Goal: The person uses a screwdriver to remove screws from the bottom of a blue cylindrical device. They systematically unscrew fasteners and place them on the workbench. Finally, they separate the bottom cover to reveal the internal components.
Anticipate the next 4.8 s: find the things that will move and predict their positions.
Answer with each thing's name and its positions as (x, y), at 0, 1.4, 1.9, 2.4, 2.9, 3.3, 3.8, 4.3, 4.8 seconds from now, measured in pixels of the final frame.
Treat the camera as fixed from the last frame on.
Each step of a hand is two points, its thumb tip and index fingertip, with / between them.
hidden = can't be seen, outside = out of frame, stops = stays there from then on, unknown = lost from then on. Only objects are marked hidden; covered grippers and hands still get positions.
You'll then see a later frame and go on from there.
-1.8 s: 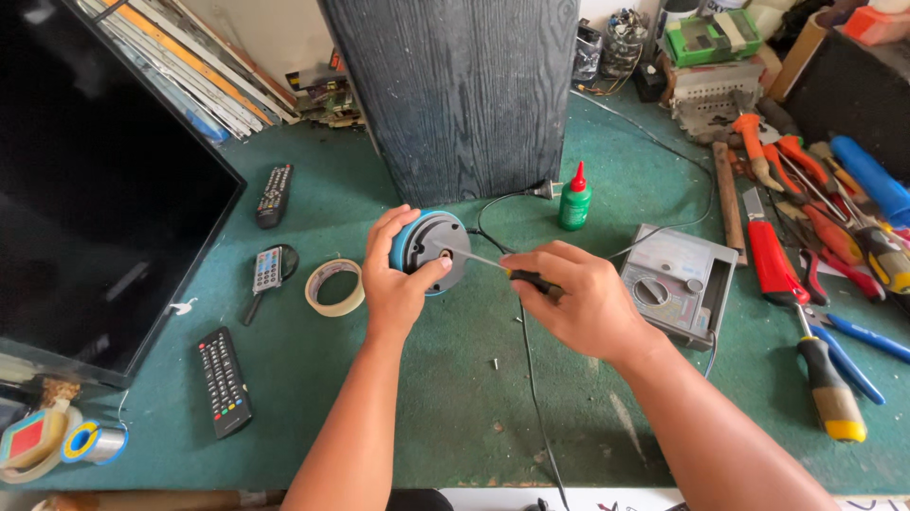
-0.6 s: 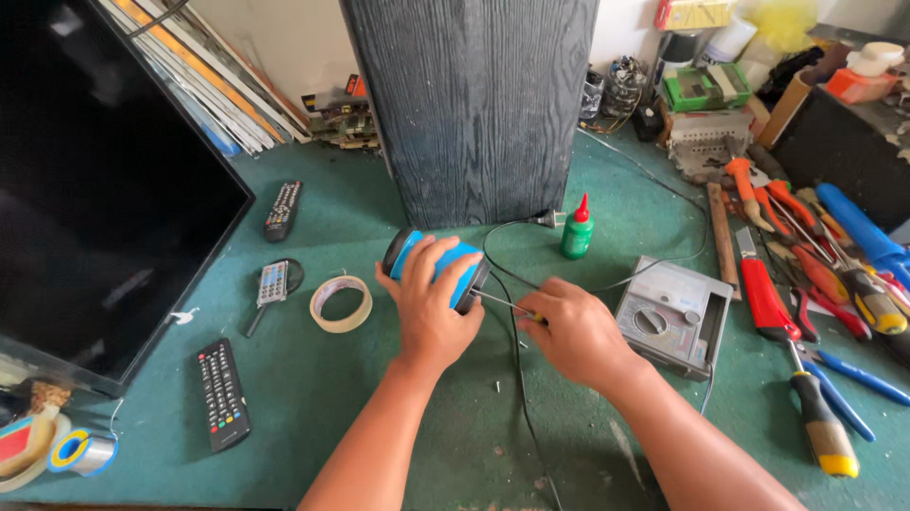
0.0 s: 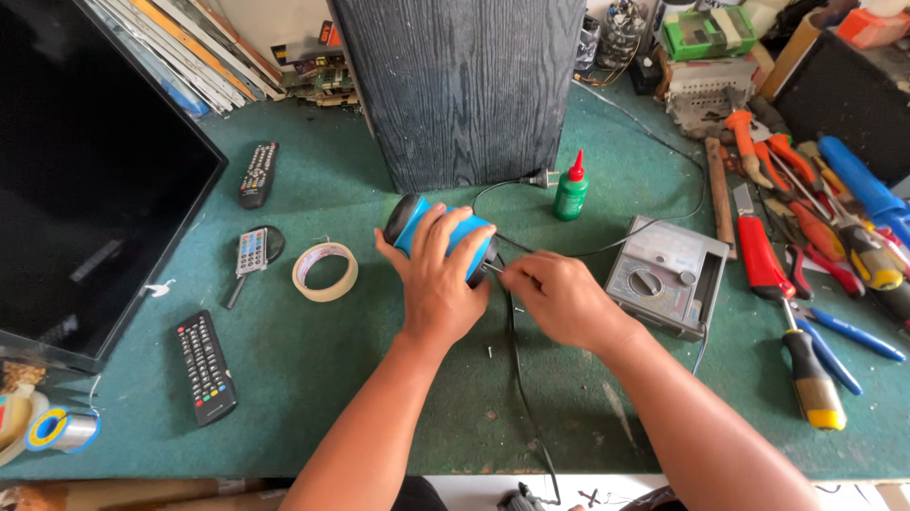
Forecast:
blue cylindrical device with power cord: (439, 238) (410, 232) (409, 235) (413, 241) (452, 235) (470, 237) (473, 241) (442, 233) (439, 235)
black and yellow screwdriver: (518, 280) (554, 259) (520, 244) (517, 247) (522, 242) (531, 229) (535, 231) (540, 252) (548, 225)
round black bottom cover: (481, 260) (442, 244) (424, 243) (422, 249) (457, 244) (473, 248) (477, 257) (446, 240) (443, 240)
left hand: (471, 268)/(492, 231) (443, 261)/(437, 208) (441, 265)/(408, 197) (431, 261)/(408, 208) (463, 249)/(409, 194) (484, 263)/(425, 194) (494, 274)/(452, 196) (457, 237)/(406, 192) (456, 236)/(408, 197)
right hand: (509, 275)/(508, 281) (540, 228)/(556, 221) (515, 253)/(524, 250) (510, 274)/(514, 257) (493, 276)/(514, 244) (504, 266)/(514, 234) (508, 268)/(519, 233) (540, 291)/(535, 258) (545, 254)/(555, 225)

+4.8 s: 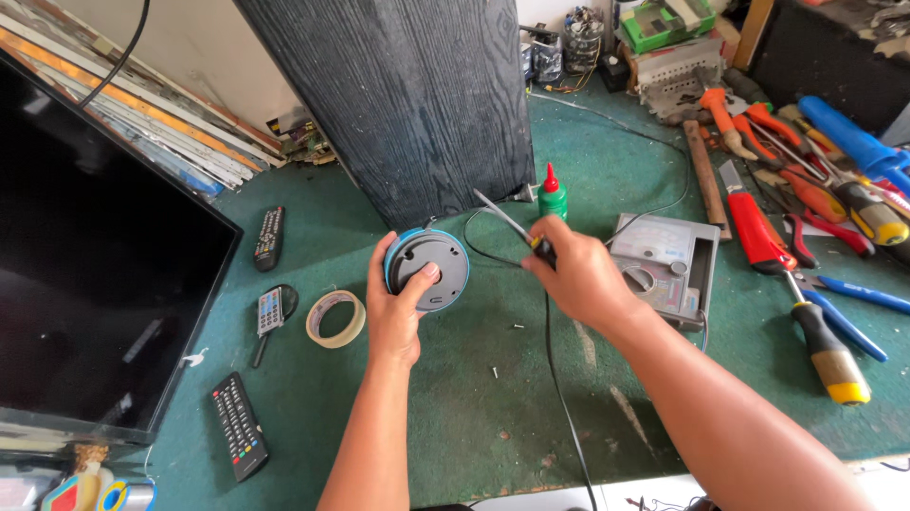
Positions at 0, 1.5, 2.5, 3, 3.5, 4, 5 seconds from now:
blue cylindrical device with power cord: (425, 267) (400, 265) (406, 264) stops
black and yellow screwdriver: (529, 238) (490, 283) stops
left hand: (438, 266)/(392, 236) (446, 279)/(396, 242) (450, 280)/(411, 245) stops
right hand: (533, 266)/(536, 238) (503, 281)/(497, 274) (510, 289)/(495, 270) (496, 292)/(505, 280) (496, 301)/(498, 282) (508, 287)/(500, 274) (494, 301)/(510, 273)

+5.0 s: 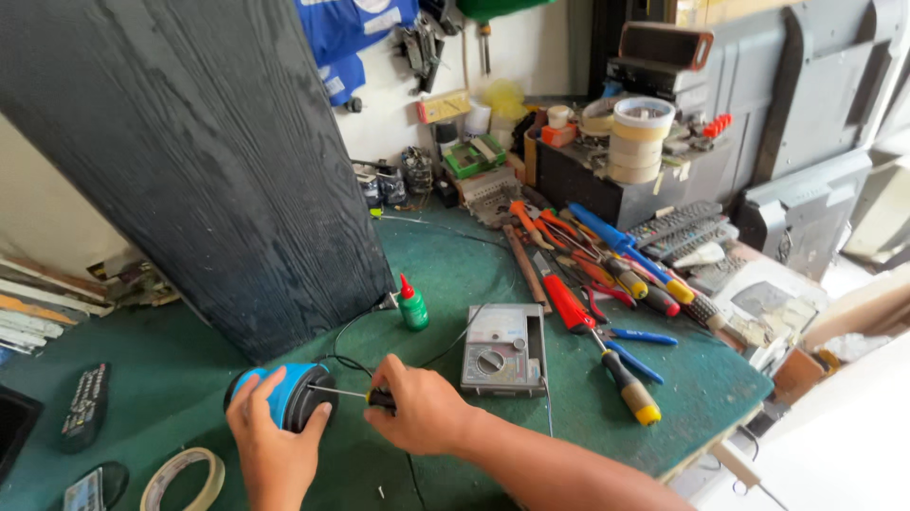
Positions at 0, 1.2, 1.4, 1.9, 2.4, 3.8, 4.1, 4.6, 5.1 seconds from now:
blue cylindrical device with power cord: (279, 396) (285, 395) (287, 396) (285, 392) (283, 397) (291, 397) (290, 397) (295, 395) (299, 395)
black and yellow screwdriver: (371, 396) (377, 395) (378, 398) (377, 398) (384, 397) (399, 401) (391, 401) (386, 396) (384, 395)
round black bottom cover: (309, 399) (314, 396) (316, 397) (317, 397) (317, 400) (331, 400) (329, 401) (338, 402) (341, 399)
left hand: (324, 411)/(280, 373) (327, 410)/(288, 372) (331, 410)/(295, 372) (333, 406)/(297, 370) (331, 413)/(297, 376) (345, 412)/(316, 376) (344, 413)/(308, 378) (351, 412)/(323, 376) (351, 413)/(323, 376)
right hand: (371, 415)/(383, 383) (368, 416)/(384, 383) (376, 411)/(384, 399) (378, 412)/(388, 409) (386, 410)/(380, 394) (398, 418)/(392, 399) (386, 406)/(381, 408) (383, 396)/(389, 402) (380, 397)/(377, 405)

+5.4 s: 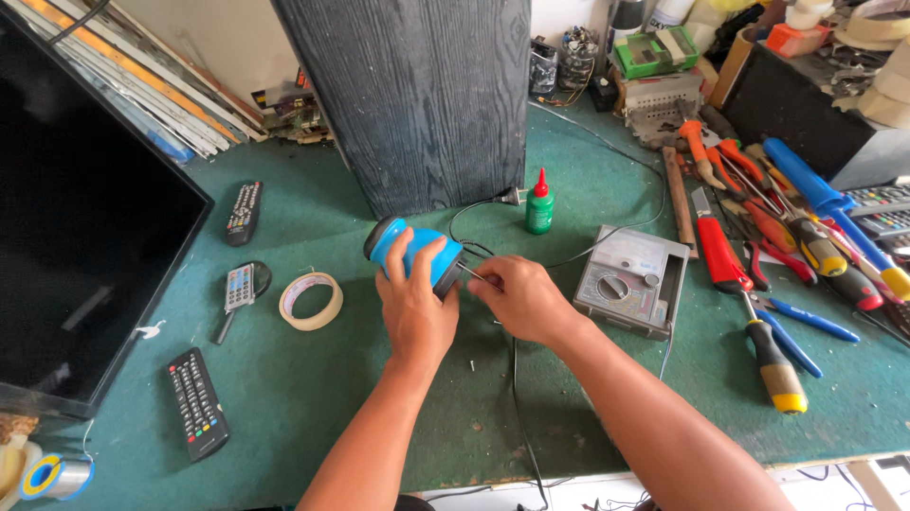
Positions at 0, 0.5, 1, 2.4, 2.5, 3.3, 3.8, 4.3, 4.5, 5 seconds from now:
blue cylindrical device with power cord: (415, 255) (417, 252) (427, 272) (432, 253) (433, 258) (471, 260) stops
black and yellow screwdriver: (488, 281) (486, 275) (528, 291) (514, 285) (513, 285) (513, 285) (513, 285) hidden hidden hidden
round black bottom cover: (451, 274) (452, 272) (446, 286) (440, 260) (440, 264) (474, 267) (481, 266) (483, 270) (488, 271) (500, 261)
left hand: (457, 286)/(442, 246) (457, 284)/(445, 244) (433, 298)/(436, 249) (447, 257)/(397, 225) (449, 260)/(400, 228) (439, 267)/(430, 227) (482, 310)/(439, 223) (477, 311)/(442, 227) (480, 312)/(447, 229) (485, 317)/(453, 227)
right hand: (474, 286)/(479, 279) (481, 276)/(480, 276) (531, 255)/(527, 276) (464, 300)/(490, 231) (487, 275)/(482, 247) (470, 315)/(488, 222) (470, 321)/(493, 227) (476, 320)/(495, 228) (474, 326)/(496, 228) (486, 313)/(511, 220)

